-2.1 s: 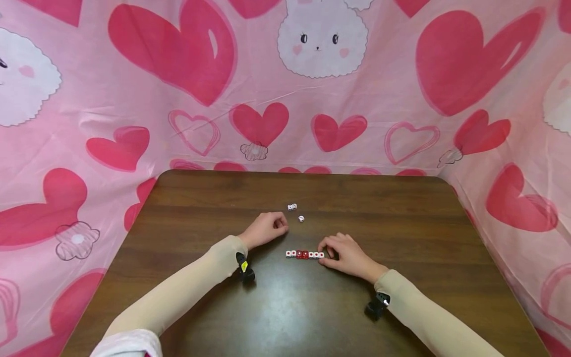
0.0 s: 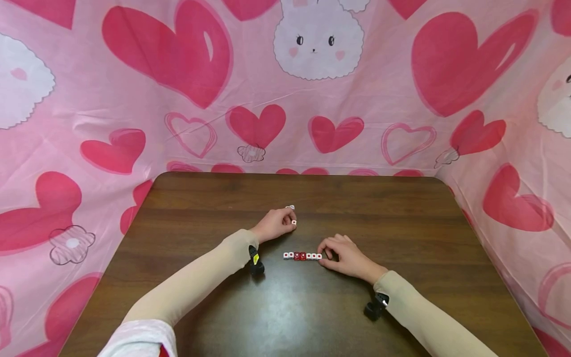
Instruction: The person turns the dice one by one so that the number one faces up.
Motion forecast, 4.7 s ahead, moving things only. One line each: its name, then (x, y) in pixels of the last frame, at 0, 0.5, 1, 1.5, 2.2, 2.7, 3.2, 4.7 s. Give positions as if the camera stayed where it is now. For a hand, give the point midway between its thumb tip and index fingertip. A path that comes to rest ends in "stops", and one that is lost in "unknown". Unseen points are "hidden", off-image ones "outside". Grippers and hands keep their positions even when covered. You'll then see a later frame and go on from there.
small white die: (294, 222) (292, 225) (288, 232) (280, 243) (279, 254) stops
left hand: (295, 227) (294, 230) (289, 237) (281, 248) (280, 260) (282, 261) (283, 260) (277, 232)

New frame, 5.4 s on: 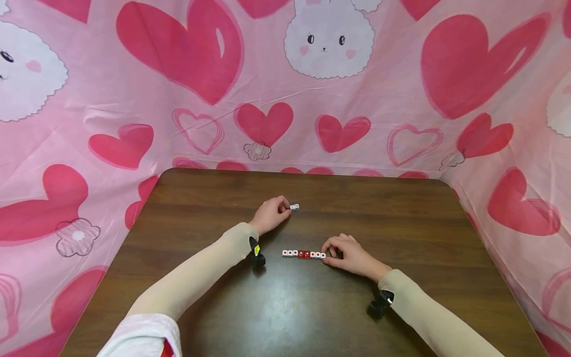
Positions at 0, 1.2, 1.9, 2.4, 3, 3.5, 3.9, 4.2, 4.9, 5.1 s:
small white die: (292, 207) (290, 210) hidden hidden (287, 212) (284, 224) (281, 234) (279, 240) (277, 250) (278, 251)
left hand: (290, 212) (292, 212) (290, 212) (290, 213) (289, 216) (286, 228) (283, 239) (281, 245) (279, 256) (280, 257)

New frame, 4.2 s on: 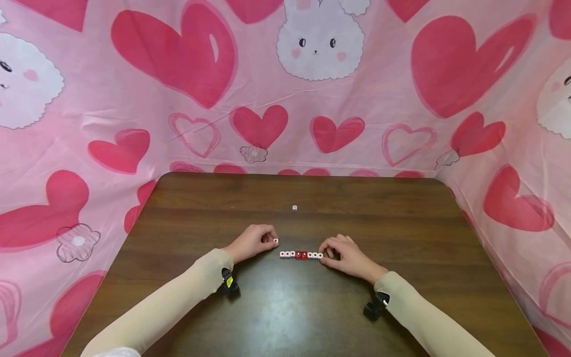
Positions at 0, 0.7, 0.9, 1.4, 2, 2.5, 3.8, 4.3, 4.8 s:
small white die: (276, 241) (274, 251) stops
left hand: (278, 246) (276, 257) stops
right hand: (321, 261) (321, 260) (321, 260) (321, 261) (321, 260) (321, 251) (293, 207) (294, 210) (296, 211)

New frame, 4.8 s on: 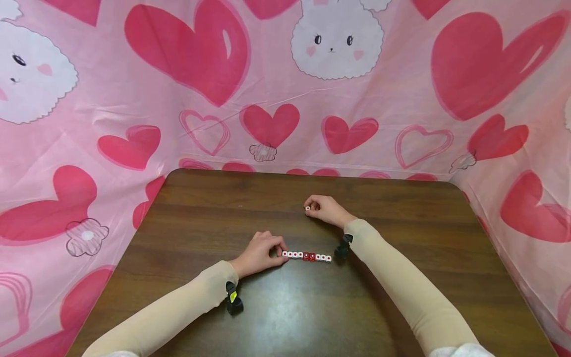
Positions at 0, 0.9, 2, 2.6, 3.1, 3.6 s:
small white die: (308, 208) (314, 214) (332, 245) (335, 259) stops
right hand: (305, 212) (313, 218) (331, 251) (335, 264) stops

